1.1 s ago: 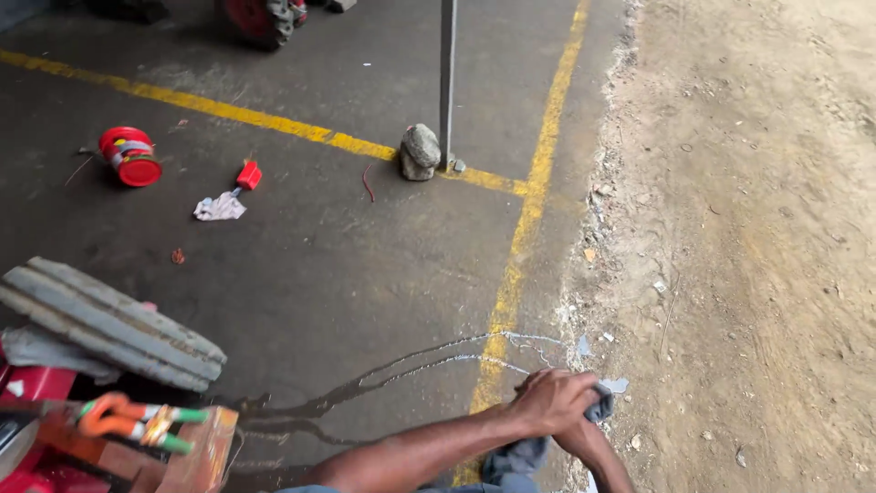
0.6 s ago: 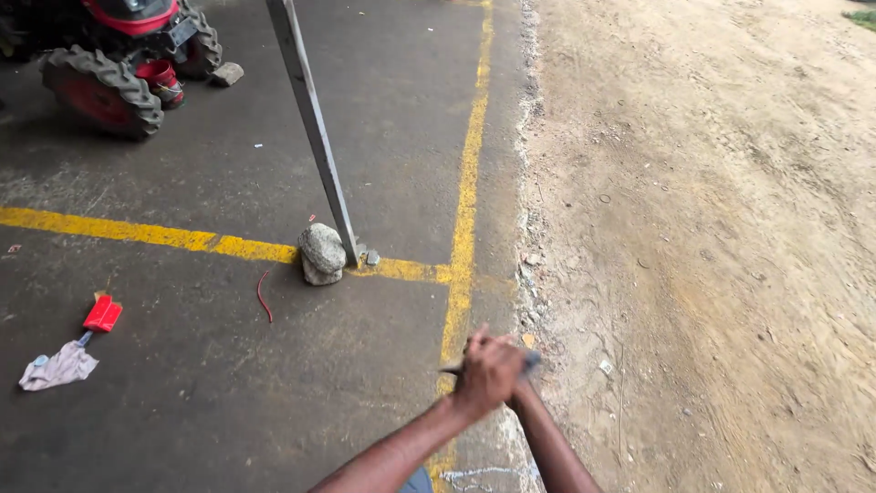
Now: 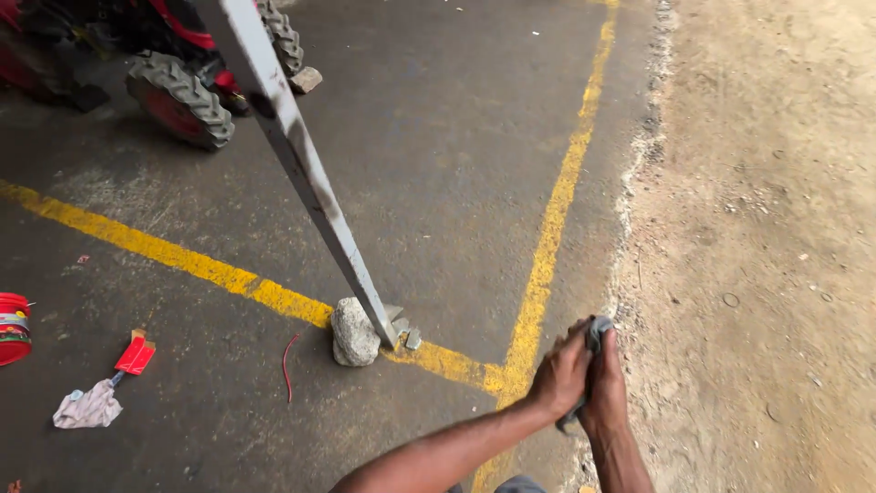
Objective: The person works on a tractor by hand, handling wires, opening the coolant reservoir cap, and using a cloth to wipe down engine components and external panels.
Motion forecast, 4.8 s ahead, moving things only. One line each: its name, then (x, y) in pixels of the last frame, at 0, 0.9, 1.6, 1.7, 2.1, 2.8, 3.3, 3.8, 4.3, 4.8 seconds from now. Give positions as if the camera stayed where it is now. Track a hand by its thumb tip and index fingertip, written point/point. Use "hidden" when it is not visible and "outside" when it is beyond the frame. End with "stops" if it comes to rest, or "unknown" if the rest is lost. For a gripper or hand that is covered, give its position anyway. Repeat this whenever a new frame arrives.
grey cloth: (589, 363) (621, 49) outside outside outside outside outside outside outside outside
left hand: (584, 342)/(588, 327) (602, 43)/(608, 48) outside outside outside outside outside outside outside outside
right hand: (612, 337)/(580, 322) (670, 29)/(661, 34) outside outside outside outside outside outside outside outside

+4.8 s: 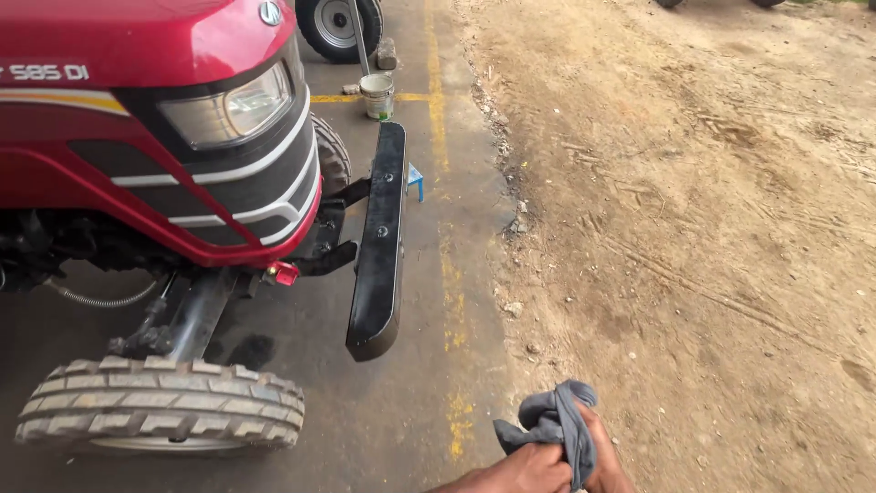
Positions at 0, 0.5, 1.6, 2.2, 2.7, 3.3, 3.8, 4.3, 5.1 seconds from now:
grey cloth: (554, 422) (543, 191) outside outside outside outside outside outside outside
left hand: (566, 469)/(568, 473) (538, 213)/(543, 208) outside outside outside outside outside outside outside
right hand: (572, 398)/(554, 405) (561, 186)/(545, 185) outside outside outside outside outside outside outside

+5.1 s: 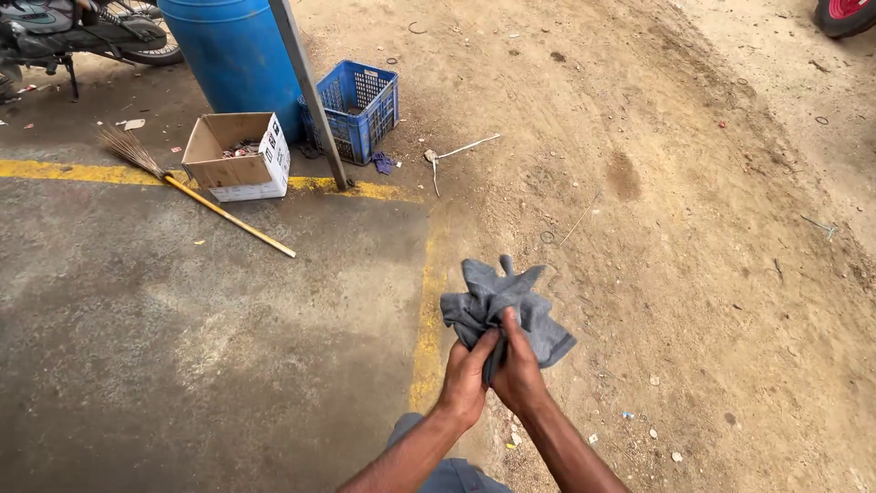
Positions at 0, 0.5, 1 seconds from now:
grey cloth: (502, 315) (409, 103) outside
left hand: (483, 331)/(494, 325) (401, 102)/(411, 104) outside
right hand: (509, 318)/(481, 310) (415, 121)/(413, 122) outside

